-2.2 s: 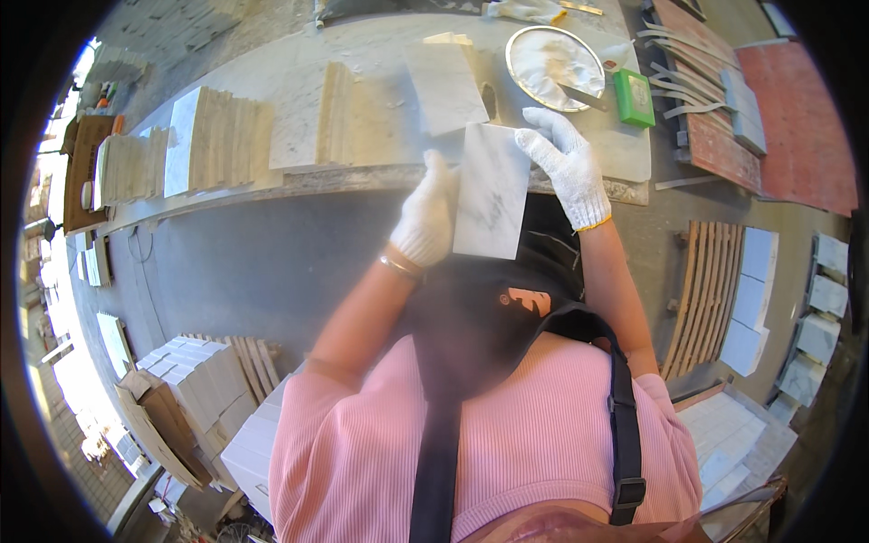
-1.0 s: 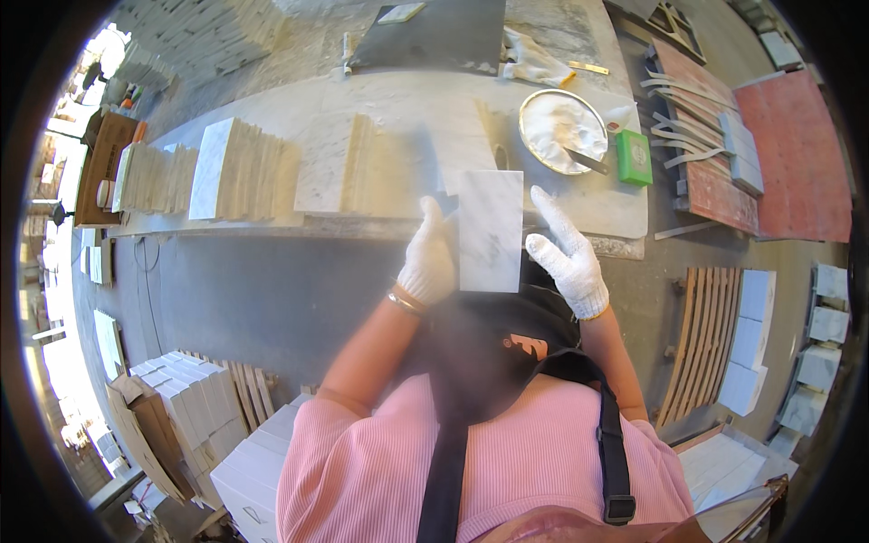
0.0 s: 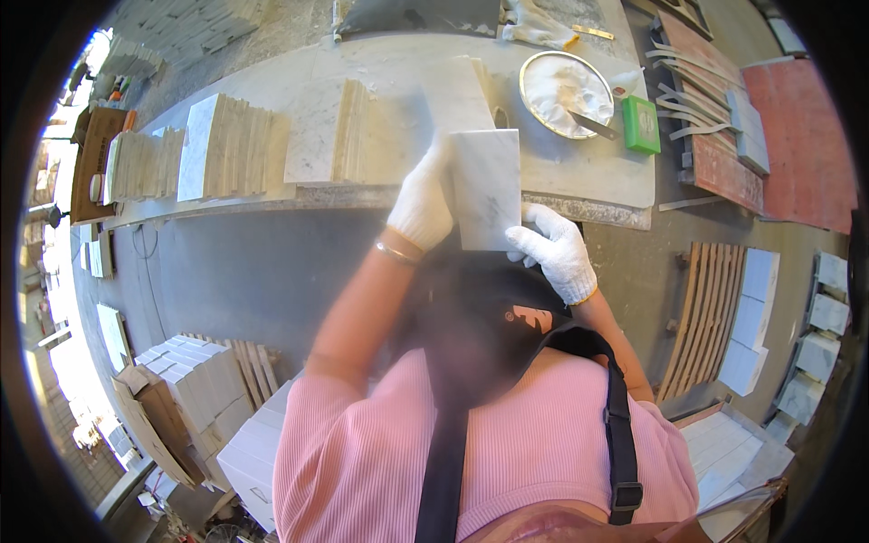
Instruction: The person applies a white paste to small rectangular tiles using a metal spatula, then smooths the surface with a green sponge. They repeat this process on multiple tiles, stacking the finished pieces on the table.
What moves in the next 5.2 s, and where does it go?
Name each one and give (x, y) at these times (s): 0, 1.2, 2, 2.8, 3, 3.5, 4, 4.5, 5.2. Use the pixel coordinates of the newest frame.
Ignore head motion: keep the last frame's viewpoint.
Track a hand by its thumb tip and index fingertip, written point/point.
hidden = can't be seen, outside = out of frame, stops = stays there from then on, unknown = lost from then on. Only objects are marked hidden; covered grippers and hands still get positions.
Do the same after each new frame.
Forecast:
white marble tile: (486, 189) (512, 149) (489, 223) (497, 215) (497, 218) (493, 222) (495, 223) (456, 199) (466, 191)
left hand: (435, 133)/(471, 134) (471, 228)/(460, 167) (487, 213)/(488, 178) (478, 208)/(484, 204) (479, 212)/(487, 205) (474, 213)/(487, 208) (486, 223)/(489, 210) (451, 204)/(452, 184) (461, 195)/(461, 174)
right hand: (510, 230)/(504, 217) (534, 189)/(522, 177) (522, 197)/(508, 183) (538, 204)/(535, 164) (538, 205)/(534, 165) (532, 203)/(531, 167) (537, 173)/(525, 166) (506, 113)/(479, 124) (516, 128)/(502, 122)

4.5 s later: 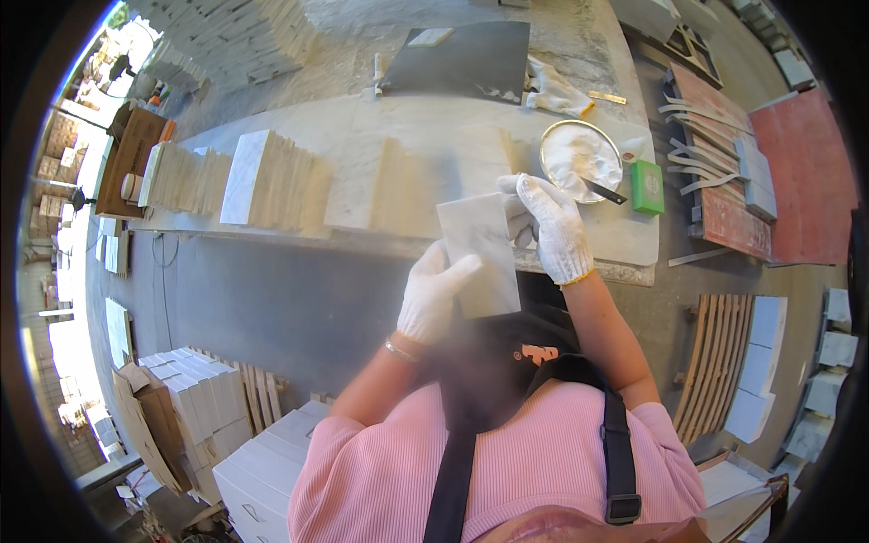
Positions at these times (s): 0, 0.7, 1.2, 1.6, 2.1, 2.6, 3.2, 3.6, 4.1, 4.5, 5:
white marble tile: (479, 255) (488, 248) (534, 227) (544, 223) (559, 227) stops
metal spatula: (606, 191) (606, 191) (603, 190) (601, 187) (600, 182) (617, 177) (615, 175) (610, 177) (615, 178) (606, 181) (615, 175)
left hand: (475, 259)/(476, 241) (484, 251)/(485, 232) (530, 218)/(530, 208) (538, 214)/(541, 205) (551, 221)/(555, 214) (553, 218)/(555, 210) (553, 216)/(554, 209) (552, 217)/(553, 210) (545, 209)/(550, 214) (547, 220)/(555, 210) (554, 216)/(557, 211)
right hand: (527, 180)/(503, 189) (536, 194)/(523, 187) (605, 194)/(613, 182) (606, 196)/(606, 185) (610, 184)/(605, 177) (632, 186)/(625, 176) (630, 190)/(629, 177) (629, 193)/(624, 179) (631, 193)/(626, 181) (617, 189)/(611, 179) (629, 191)/(623, 178)

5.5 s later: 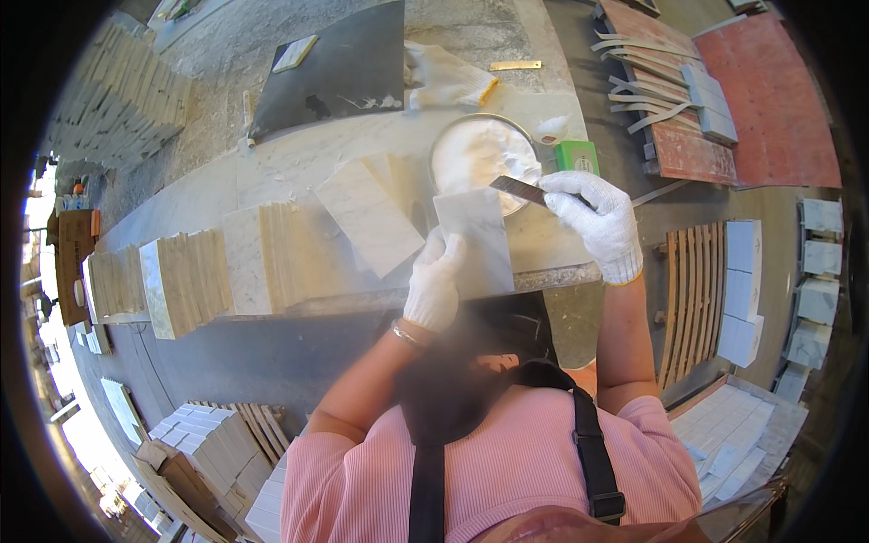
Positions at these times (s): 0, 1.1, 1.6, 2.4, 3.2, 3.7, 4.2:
small translucent squeeze bottle: (551, 130) (551, 130) (573, 154) (549, 197) (549, 197) (584, 145) (545, 118)
right hand: (551, 199)/(544, 182) (562, 145)/(580, 125) (559, 171)/(562, 139) (542, 212)/(537, 184) (543, 209)/(538, 184) (573, 156)/(578, 124) (537, 132)/(538, 115)

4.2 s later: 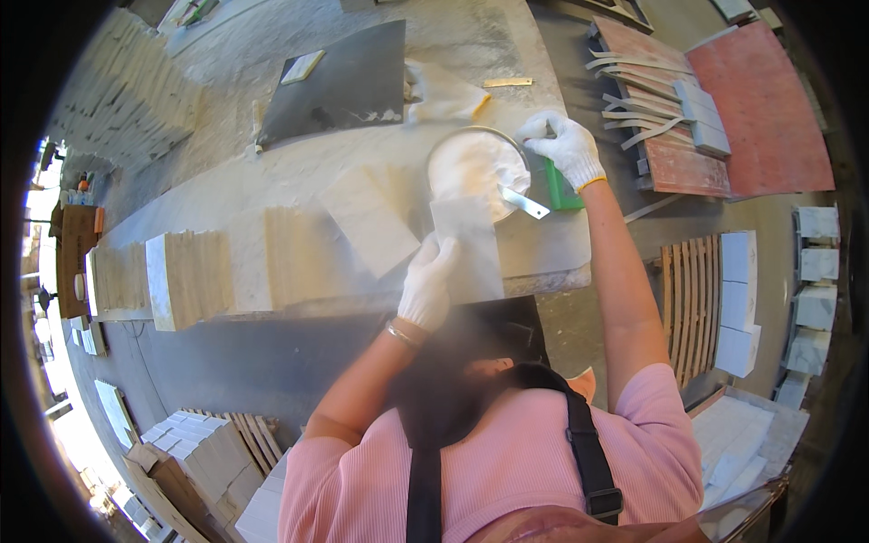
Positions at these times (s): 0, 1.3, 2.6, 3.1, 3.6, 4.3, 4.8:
white marble tile: (467, 251) (469, 247) (456, 184) (529, 257) (547, 252) stops
metal spatula: (524, 204) (527, 188) (573, 228) (622, 286) (598, 265) (590, 267) (586, 266)
left hand: (452, 240)/(461, 235) (460, 240)/(461, 226) (452, 201)/(437, 185) (547, 245)/(543, 234) (550, 270)/(564, 236) (537, 278)/(557, 240) (537, 272)/(560, 241)
right hand: (528, 145)/(529, 129) (539, 192)/(529, 179) (573, 242)/(579, 219) (619, 295)/(613, 290) (595, 279)/(596, 264) (577, 288)/(582, 266) (579, 284)/(582, 266)

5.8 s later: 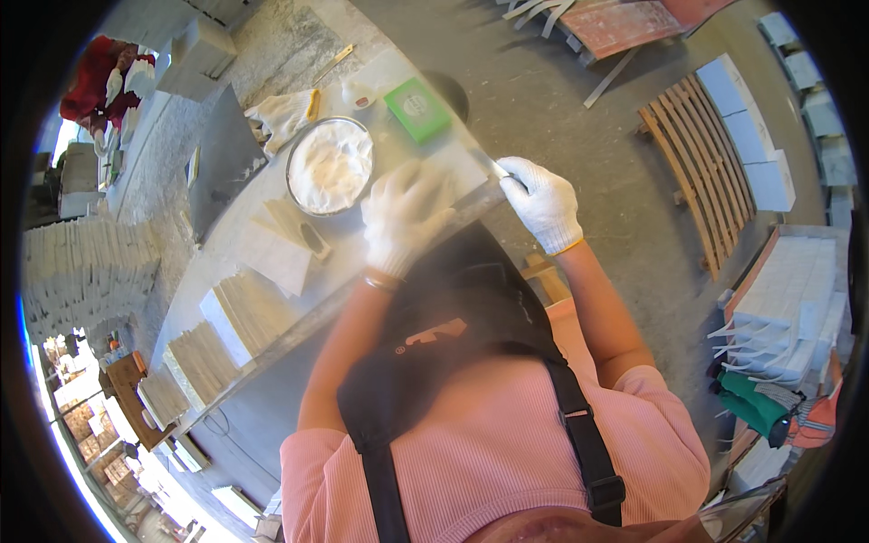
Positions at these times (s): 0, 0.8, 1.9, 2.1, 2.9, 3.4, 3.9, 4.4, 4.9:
white marble tile: (445, 185) (445, 183) (440, 180) (436, 179) (438, 185) (438, 192) (443, 187) (447, 204) (448, 191)
metal spatula: (500, 171) (482, 166) (484, 157) (490, 157) (466, 150) (462, 170) (457, 162) (449, 150) (402, 164)
left hand: (447, 213)/(438, 176) (448, 213)/(442, 182) (451, 213)/(437, 166) (442, 210)/(435, 169) (434, 177)/(435, 163) (433, 180)/(435, 167) (436, 177)/(431, 163) (456, 227)/(456, 211) (471, 196)/(454, 159)
right hand: (507, 179)/(503, 163) (501, 191)/(497, 172) (498, 176)/(494, 160) (503, 177)/(500, 161) (497, 146)/(479, 132) (491, 155)/(475, 148) (490, 169)/(482, 153) (480, 170)/(472, 138) (363, 177)/(375, 161)

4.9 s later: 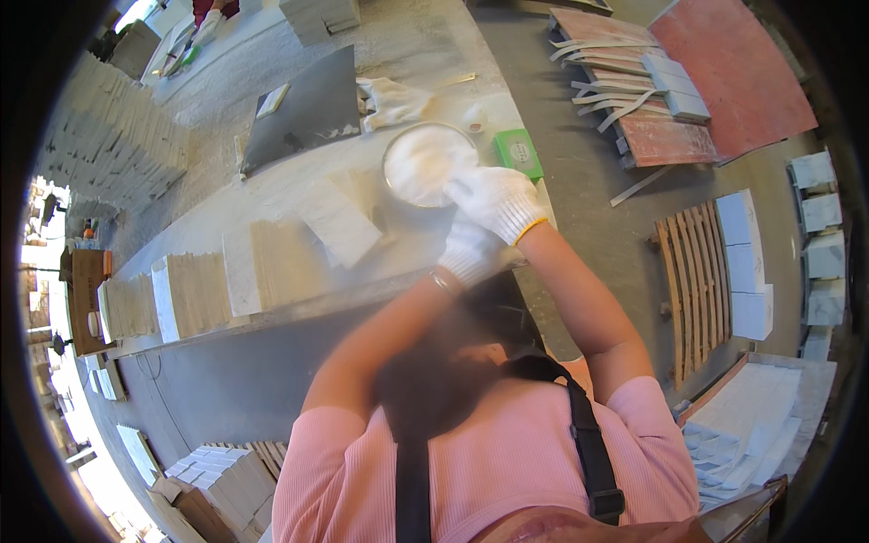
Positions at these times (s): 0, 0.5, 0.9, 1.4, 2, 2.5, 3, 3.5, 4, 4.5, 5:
white marble tile: (512, 232) (515, 223) (539, 214) stops
metal spatula: (505, 192) (462, 189) stops
green sponge block: (517, 153) (534, 156) (590, 226) (574, 224) (571, 217) (567, 226) (573, 217) (569, 205) (573, 216) (566, 217) (573, 218)
left hand: (526, 244)/(524, 208) (522, 252)/(523, 223) (543, 241)/(545, 207) stops
right hand: (453, 189)/(462, 181) (534, 166)/(544, 136) (602, 231)/(595, 202) (573, 225)/(579, 199) (567, 221)/(576, 192) (565, 237)/(578, 200) (575, 217)/(572, 192) (571, 209)/(576, 181) (573, 218)/(575, 190) (563, 228)/(575, 189) (575, 222)/(580, 191)

